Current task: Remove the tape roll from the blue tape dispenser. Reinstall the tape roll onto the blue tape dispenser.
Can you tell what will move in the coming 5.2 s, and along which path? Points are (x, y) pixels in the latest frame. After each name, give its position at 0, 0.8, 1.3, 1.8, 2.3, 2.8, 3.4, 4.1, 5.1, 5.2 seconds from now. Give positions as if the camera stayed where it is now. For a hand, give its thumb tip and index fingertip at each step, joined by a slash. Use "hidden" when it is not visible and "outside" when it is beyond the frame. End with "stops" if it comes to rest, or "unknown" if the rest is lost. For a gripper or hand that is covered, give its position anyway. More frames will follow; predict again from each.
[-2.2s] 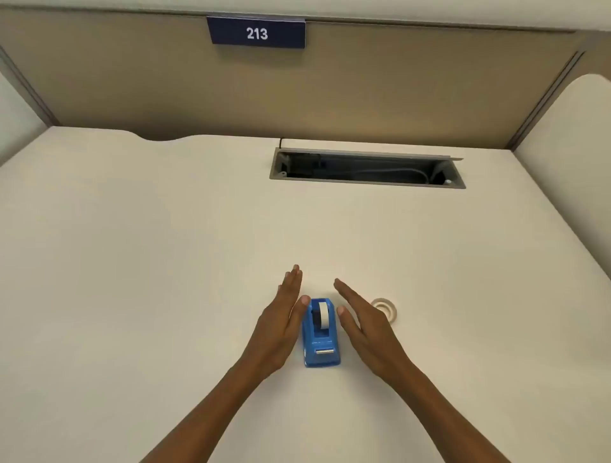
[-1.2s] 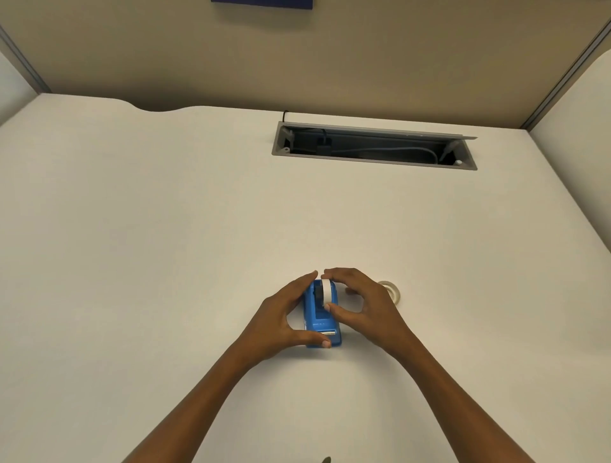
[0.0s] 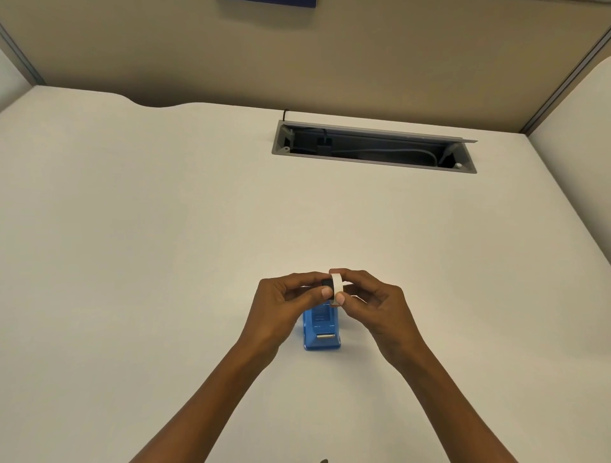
small white tape roll: (337, 286) (325, 249) (320, 251) stops
clear tape roll: (389, 296) (389, 296) (389, 296) (386, 296) (357, 289) (347, 294) (345, 297) (335, 305) (394, 283) (394, 288)
black plastic spindle: (328, 284) (313, 277) (309, 278) (321, 284) (339, 289) (334, 296) (333, 298) (326, 302) (382, 346) (380, 338)
left hand: (328, 287)/(332, 275) (306, 277)/(308, 267) (304, 280)/(304, 269) (318, 287)/(316, 273) (337, 296)/(334, 277) (330, 304)/(327, 282) (333, 307)/(329, 286) (326, 310)/(326, 293) (383, 343)/(384, 330) (385, 346)/(385, 330)
right hand: (335, 295)/(331, 273) (319, 259)/(326, 236) (364, 257)/(362, 241) (375, 309)/(374, 281) (355, 308)/(356, 272) (345, 312)/(344, 275) (345, 318)/(344, 280) (334, 326)/(330, 286) (399, 294)/(396, 275) (399, 298)/(397, 278)

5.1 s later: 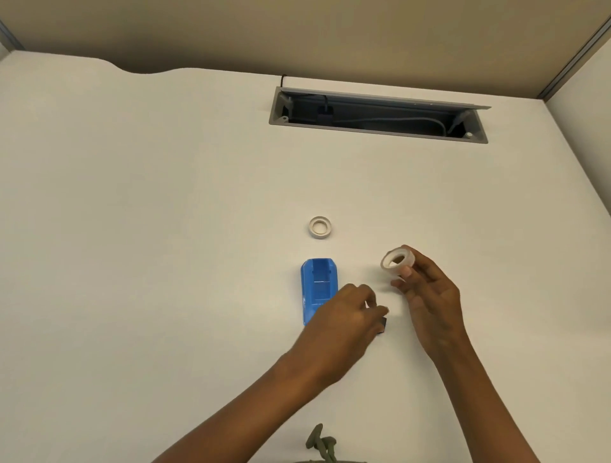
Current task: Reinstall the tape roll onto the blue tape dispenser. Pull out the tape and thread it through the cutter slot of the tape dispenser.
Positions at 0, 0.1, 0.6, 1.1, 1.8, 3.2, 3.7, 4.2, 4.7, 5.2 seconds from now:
clear tape roll: (397, 261) (396, 266) (399, 262) (356, 259) (337, 264) (323, 273) stops
black plastic spindle: (383, 324) (381, 315) (369, 273) (345, 261) (328, 261) (315, 271) stops
left hand: (384, 321)/(385, 307) (386, 324)/(386, 307) (361, 275)/(375, 255) (342, 262)/(344, 247) (329, 270)/(327, 248) (316, 273)/(314, 251) (326, 274)/(309, 238) (323, 275)/(310, 242) stops
right hand: (401, 271)/(399, 251) (401, 275)/(399, 255) (402, 276)/(401, 246) (359, 278)/(356, 238) (338, 284)/(335, 242) (319, 282)/(320, 250) (337, 270)/(325, 267) (334, 263)/(320, 256) (337, 263)/(322, 255) (337, 268)/(320, 257)

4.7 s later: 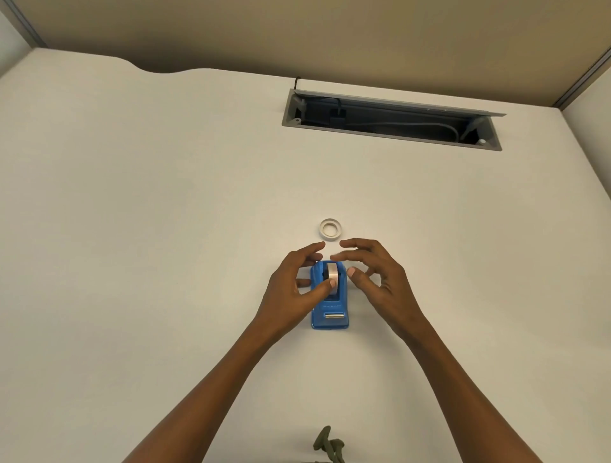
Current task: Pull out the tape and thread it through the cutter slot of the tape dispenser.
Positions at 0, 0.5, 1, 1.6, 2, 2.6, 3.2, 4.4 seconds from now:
left hand: (332, 277)/(321, 242) (333, 281)/(321, 245) (333, 281)/(332, 256) (336, 282)/(328, 252) (336, 285)/(329, 257) (333, 284)/(333, 257) (336, 283)/(331, 253) (334, 292)/(331, 259)
right hand: (347, 266)/(333, 257) (347, 271)/(331, 259) (350, 274)/(336, 265) (345, 273)/(335, 258) (333, 277)/(331, 258) (342, 263)/(336, 255) (340, 278)/(334, 259) (337, 259)/(335, 260)

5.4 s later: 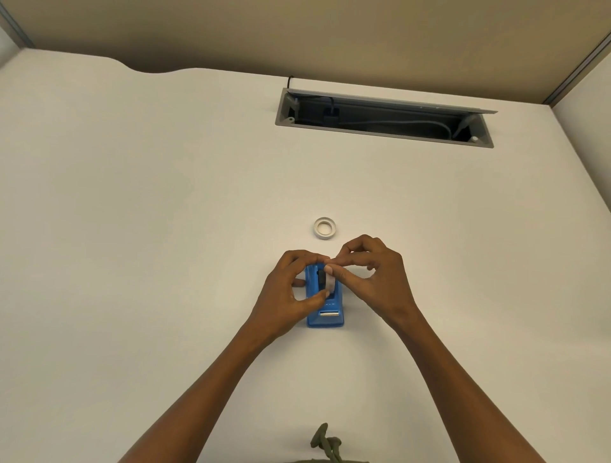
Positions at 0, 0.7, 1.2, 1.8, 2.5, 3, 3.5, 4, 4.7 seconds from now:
left hand: (330, 290)/(326, 258) (330, 289)/(326, 250) (330, 336)/(320, 256) (328, 328)/(318, 259) (327, 323)/(319, 259) (329, 322)/(319, 259) (329, 323)/(319, 259) (330, 325)/(318, 255) (331, 323)/(313, 249)
right hand: (327, 266)/(328, 260) (329, 269)/(330, 264) (332, 280)/(334, 280) (333, 297)/(336, 297) (328, 319)/(328, 316) (327, 320)/(326, 315) (325, 318)/(325, 310) (327, 318)/(327, 312) (335, 319)/(334, 321)

